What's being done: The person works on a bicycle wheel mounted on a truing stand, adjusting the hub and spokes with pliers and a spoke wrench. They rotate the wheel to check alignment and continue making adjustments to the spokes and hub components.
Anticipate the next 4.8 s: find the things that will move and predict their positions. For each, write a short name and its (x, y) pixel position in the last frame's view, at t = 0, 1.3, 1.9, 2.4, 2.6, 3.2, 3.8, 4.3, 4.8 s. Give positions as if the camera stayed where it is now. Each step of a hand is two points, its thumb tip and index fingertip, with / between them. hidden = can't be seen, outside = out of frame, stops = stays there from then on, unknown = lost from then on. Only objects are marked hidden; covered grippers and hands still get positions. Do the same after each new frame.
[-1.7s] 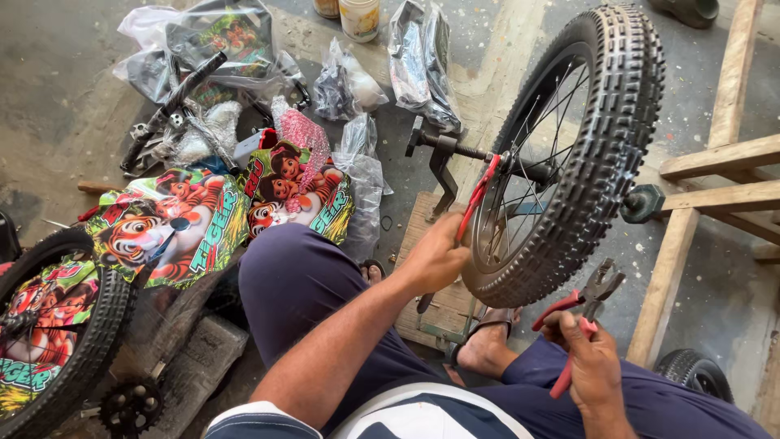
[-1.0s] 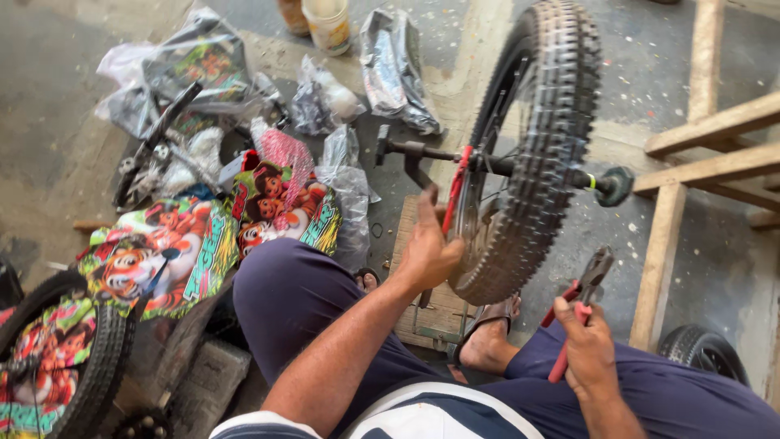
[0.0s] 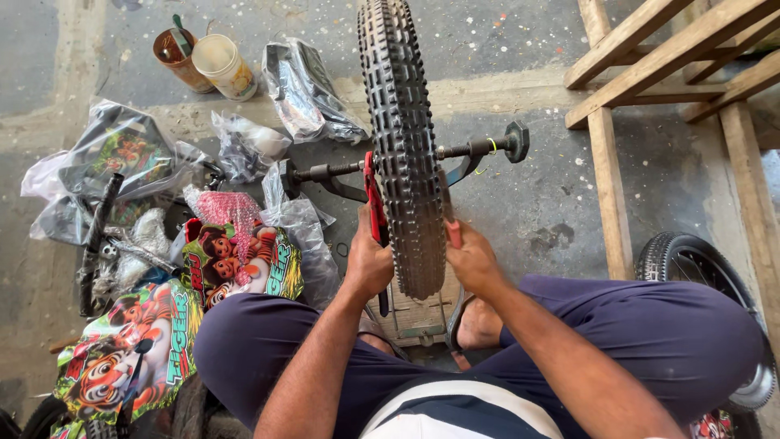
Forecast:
combination pliers with pink-red handles: (450, 219) (456, 256) hidden hidden hidden hidden (465, 278) (447, 239) (448, 241)
left hand: (408, 234)/(385, 201) (406, 232)/(381, 199) (400, 245)/(383, 205) (400, 248)/(384, 216) (400, 249)/(377, 208) (393, 236)/(379, 195) (390, 228)/(376, 190) (395, 225)/(378, 193) (386, 226)/(375, 194)
right hand: (441, 242)/(436, 224) (424, 222)/(423, 195) (424, 218)/(419, 201) (423, 212)/(417, 201) (425, 213)/(417, 204) (436, 219)/(428, 215) (434, 245)/(426, 238) (425, 216)/(416, 200) (427, 215)/(418, 197)

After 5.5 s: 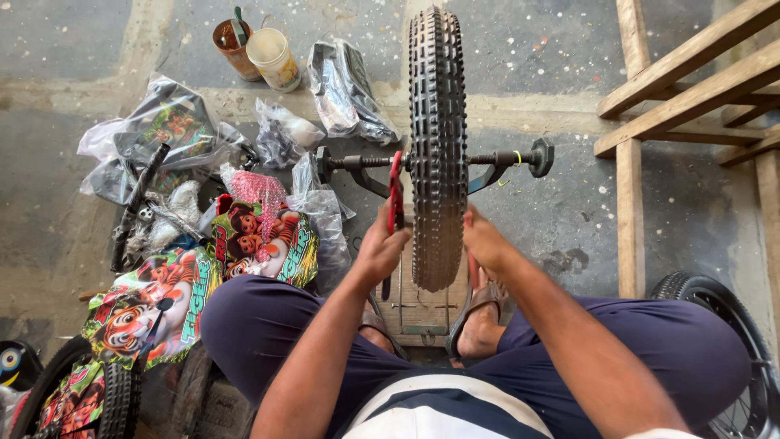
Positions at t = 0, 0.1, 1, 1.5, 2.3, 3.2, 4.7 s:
red groove-joint pliers: (395, 200) (383, 211) (585, 271) (549, 245) (579, 268) (571, 272) (571, 272)
combination pliers with pink-red handles: (470, 244) (475, 246) (679, 262) (595, 237) (520, 256) (551, 225) (551, 225)
left hand: (408, 231)/(399, 197) (398, 244)/(389, 202) (467, 189)/(431, 130) (393, 292)/(388, 262) (401, 217)/(396, 181) (353, 225)/(375, 236) (398, 48)/(435, 57)
right hand: (452, 225)/(446, 219) (460, 248)/(457, 241) (606, 263)/(609, 231) (553, 238)/(562, 219) (532, 264)/(527, 256) (479, 168)/(476, 149) (473, 168)/(471, 157)

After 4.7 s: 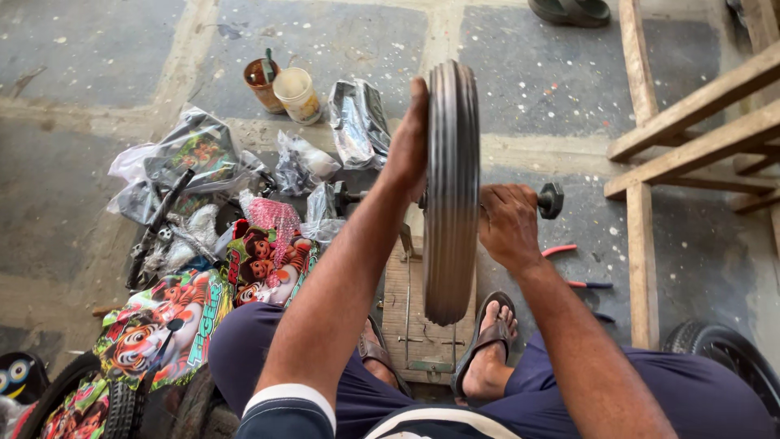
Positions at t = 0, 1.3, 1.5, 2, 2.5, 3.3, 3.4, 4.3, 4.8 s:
bicycle wheel with knobby black tire: (452, 193) (453, 192) (453, 192) (453, 192) (453, 192) (437, 193) (434, 194) (445, 195) (431, 191)
left hand: (410, 94)/(446, 101) (370, 174)/(358, 177) (366, 176)/(358, 183) (356, 185)/(349, 197) (354, 171)/(346, 181) (404, 176)/(441, 175) (398, 246)/(428, 229) (390, 267)/(419, 260) (407, 303)/(406, 290)
right hand: (479, 206)/(477, 195) (480, 208)/(483, 197) (486, 210)/(484, 196) (484, 200)/(482, 194) (481, 203)/(480, 191) (466, 207)/(467, 199) (463, 205)/(467, 198) (463, 208)/(473, 200) (469, 237)/(477, 222)

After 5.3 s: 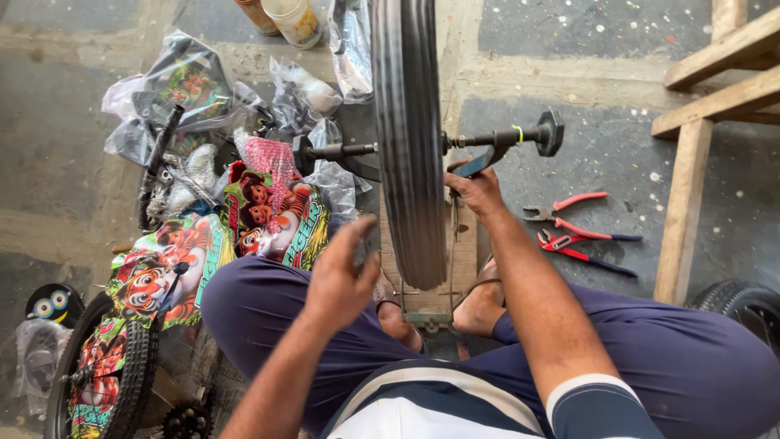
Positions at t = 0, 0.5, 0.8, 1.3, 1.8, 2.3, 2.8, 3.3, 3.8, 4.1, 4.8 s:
bicycle wheel with knobby black tire: (409, 137) (399, 143) (403, 143) (408, 146) (408, 146) (403, 147) (517, 128) (567, 123) (579, 111) (574, 111) (592, 107)
left hand: (375, 255)/(371, 218) (319, 74)/(374, 54) (368, 246)/(394, 234) (359, 263)/(380, 254) (377, 275)/(390, 243) (391, 267)/(396, 240) (424, 207)/(429, 188) (417, 204)/(425, 196) (428, 200)/(436, 188) (429, 200)/(436, 186) (432, 203)/(438, 191)
right hand: (441, 176)/(449, 171) (433, 179)/(442, 174) (436, 178)/(445, 174) (440, 178)/(447, 174) (438, 181)/(448, 177) (451, 178)/(451, 167) (440, 238)/(435, 234) (488, 237)/(492, 230) (475, 208)/(477, 203) (465, 209)/(468, 210) (480, 214)/(481, 204)

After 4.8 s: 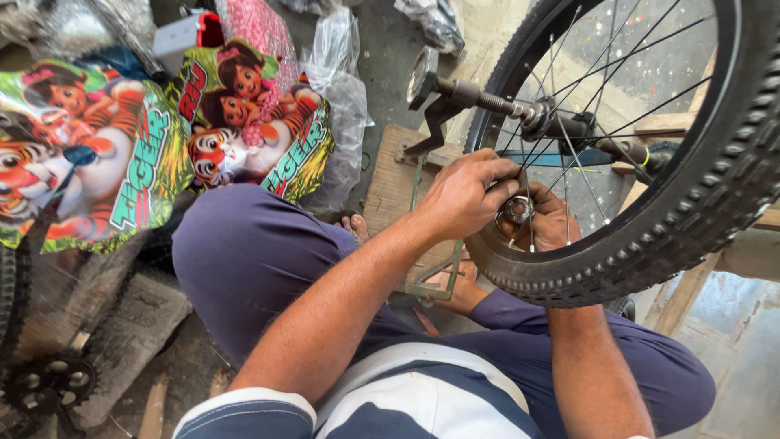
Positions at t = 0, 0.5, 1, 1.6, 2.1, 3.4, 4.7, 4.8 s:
bicycle wheel with knobby black tire: (622, 134) (622, 136) (616, 137) (614, 141) (600, 135) (577, 141) stops
small round metal spoke wrench: (517, 210) (515, 206) (500, 211) (500, 211) hidden (509, 228) (477, 195) (478, 192)
left hand: (512, 187)/(515, 174) (518, 185)/(519, 170) (517, 185)/(518, 171) (515, 184)/(516, 171) (503, 232)/(503, 212) (494, 226)/(487, 192) (484, 173)/(483, 166) (483, 172)/(483, 164)
right hand: (514, 205)/(515, 194) (510, 211)/(506, 195) (506, 217)/(512, 202) (502, 211)/(503, 203) (497, 269)/(499, 243) (507, 226)/(499, 204) (482, 202)/(486, 184) (477, 203)/(487, 187)

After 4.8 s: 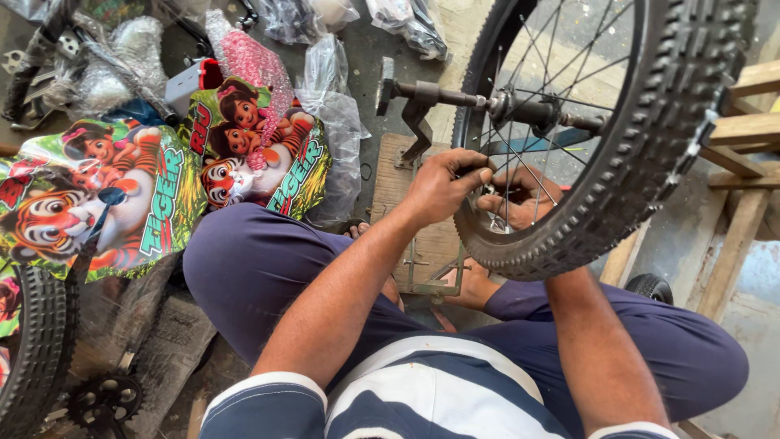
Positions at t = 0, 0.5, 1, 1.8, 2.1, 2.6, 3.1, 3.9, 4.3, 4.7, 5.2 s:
bicycle wheel with knobby black tire: (591, 124) (498, 112) (474, 85) (500, 85) (500, 75) (568, 84) (608, 100) (606, 140) (636, 132) (560, 105) (583, 110)
small round metal spoke wrench: (487, 193) hidden hidden (457, 251) (487, 219) (541, 163) (600, 101) hidden hidden (628, 140) (680, 148)
metal truing stand with wooden base: (417, 213) (417, 213) (417, 213) (417, 213) (417, 213) (417, 213) (469, 240) (491, 269) (499, 263) (534, 251) (534, 251)
left hand: (486, 174)/(487, 166) (462, 165)/(463, 160) (454, 167)/(454, 147) (481, 188)/(476, 149) (470, 189)/(475, 159) (492, 164)/(489, 127) (567, 191)/(574, 101) (565, 214)/(564, 115) (547, 224)/(569, 123) (491, 251)/(473, 224) (511, 259)/(487, 214)
right hand: (486, 204)/(496, 187) (457, 197)/(465, 174) (460, 216)/(466, 195) (457, 246)/(470, 218) (489, 210)/(480, 185) (478, 187)/(464, 167) (585, 105)/(580, 91) (601, 91)/(600, 72) (596, 124)/(602, 109) (626, 143)/(622, 135) (719, 140)/(692, 138)

